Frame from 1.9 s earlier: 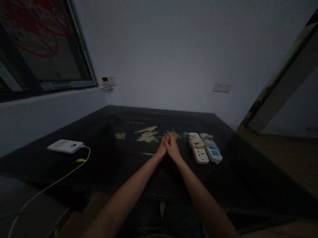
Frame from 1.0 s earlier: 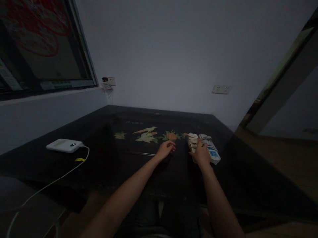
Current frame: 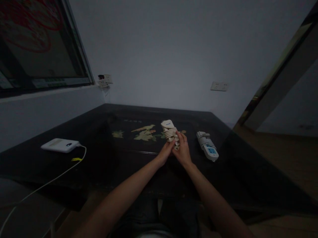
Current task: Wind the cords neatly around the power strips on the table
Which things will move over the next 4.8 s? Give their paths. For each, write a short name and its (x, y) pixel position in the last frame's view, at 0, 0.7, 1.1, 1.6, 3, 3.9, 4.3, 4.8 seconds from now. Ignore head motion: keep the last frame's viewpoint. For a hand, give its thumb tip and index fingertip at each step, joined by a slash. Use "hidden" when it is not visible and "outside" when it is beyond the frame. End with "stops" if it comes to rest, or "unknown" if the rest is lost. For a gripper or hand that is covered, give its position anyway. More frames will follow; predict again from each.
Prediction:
left hand: (175, 139)/(178, 139) (170, 135)/(170, 136) (173, 140)/(169, 139) (170, 138)/(165, 141) (157, 129)/(159, 136) (145, 126)/(148, 131) (150, 131)/(149, 135) (146, 129)/(148, 134)
right hand: (173, 145)/(177, 132) (171, 143)/(173, 142) (173, 144)/(175, 144) (171, 146)/(173, 145) (178, 141)/(176, 137) (181, 139)/(179, 138) (181, 140)/(178, 140) (181, 141)/(177, 141)

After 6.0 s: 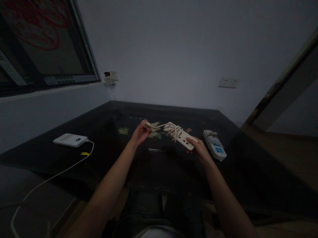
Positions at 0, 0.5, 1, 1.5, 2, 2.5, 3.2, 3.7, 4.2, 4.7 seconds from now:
cream power strip with cord: (181, 136) (190, 126) (170, 154) (177, 137) (187, 127) (170, 150) (182, 135) (186, 126) (169, 151) (172, 148)
left hand: (146, 123)/(147, 122) (158, 132)/(158, 133) (153, 128)/(154, 130) (146, 121)/(146, 126) (159, 137)/(157, 137) unknown
right hand: (186, 139)/(185, 140) (196, 134)/(194, 133) (182, 154)/(177, 152) (184, 140)/(182, 141) (193, 136)/(190, 133) (181, 152)/(177, 150) (187, 139)/(186, 138) (193, 137)/(191, 132) (181, 153)/(176, 149) (179, 149)/(178, 149)

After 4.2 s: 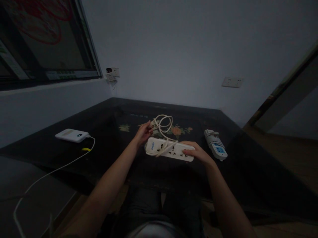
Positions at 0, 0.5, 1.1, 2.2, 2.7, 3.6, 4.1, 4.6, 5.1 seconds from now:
cream power strip with cord: (170, 149) (173, 146) (184, 127) (176, 141) (180, 133) (193, 125) (184, 131) (187, 127) (190, 124)
right hand: (182, 151)/(177, 148) (180, 147)/(179, 148) (191, 136)/(190, 132) (184, 143)/(182, 142) (187, 137)/(185, 136) (199, 133)/(196, 132) (192, 135)/(189, 136) (193, 134)/(189, 133) (194, 133)/(191, 131)

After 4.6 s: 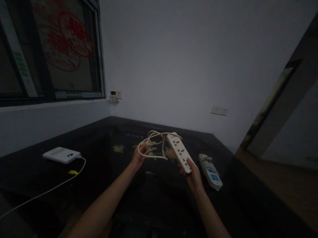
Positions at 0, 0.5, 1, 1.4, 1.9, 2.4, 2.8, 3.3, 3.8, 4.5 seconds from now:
cream power strip with cord: (181, 151) (184, 149) (186, 148) (183, 152) (188, 153) (193, 152) (201, 152) (183, 150) (178, 150) (176, 151)
left hand: (147, 143)/(147, 143) (156, 152)/(156, 149) (159, 157)/(159, 155) (153, 151)/(153, 151) (140, 140)/(138, 140) (116, 136)/(117, 142) (109, 138)/(111, 142) (128, 134)/(135, 132) (160, 154)/(162, 151) (163, 159)/(160, 165)
right hand: (186, 159)/(183, 158) (187, 158)/(185, 156) (189, 158)/(188, 156) (187, 158)/(185, 158) (194, 158)/(192, 157) (198, 158)/(196, 156) (205, 158)/(203, 157) (188, 159)/(188, 155) (183, 162)/(183, 156) (181, 163)/(181, 158)

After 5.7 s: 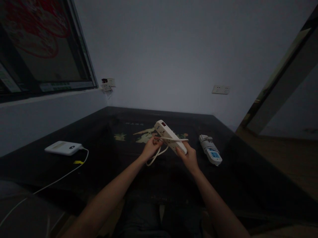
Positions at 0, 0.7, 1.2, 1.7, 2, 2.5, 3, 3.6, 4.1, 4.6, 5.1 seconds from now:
cream power strip with cord: (170, 137) (175, 136) (176, 134) (170, 137) (170, 137) (167, 140) (164, 142) (166, 141) (169, 144) (169, 144) (171, 141)
left hand: (164, 142)/(160, 140) (162, 151)/(161, 147) (161, 153)/(161, 144) unknown
right hand: (177, 148)/(176, 141) (181, 144)/(181, 139) (181, 144)/(182, 139) (177, 149)/(177, 142) (177, 150)/(177, 142) (175, 152)/(174, 145) (173, 153)/(171, 146) (175, 151)/(174, 147) (180, 150)/(175, 145) (180, 151)/(177, 147) (182, 149)/(179, 144)

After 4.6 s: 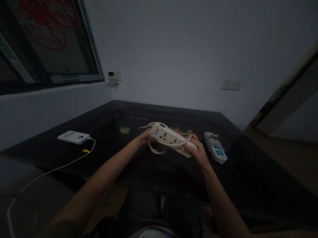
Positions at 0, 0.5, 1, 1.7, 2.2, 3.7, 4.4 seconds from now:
cream power strip with cord: (172, 139) (175, 137) (169, 151) (164, 154) (170, 146) (173, 149) (171, 154)
left hand: (160, 131)/(161, 132) (162, 137)/(163, 137) (152, 121)/(151, 123) (162, 125)/(160, 117) unknown
right hand: (184, 146)/(181, 142) (186, 144)/(183, 139) (183, 153)/(178, 151) (174, 154)/(171, 154) (183, 149)/(178, 147) (185, 153)/(179, 147) (181, 152)/(179, 150)

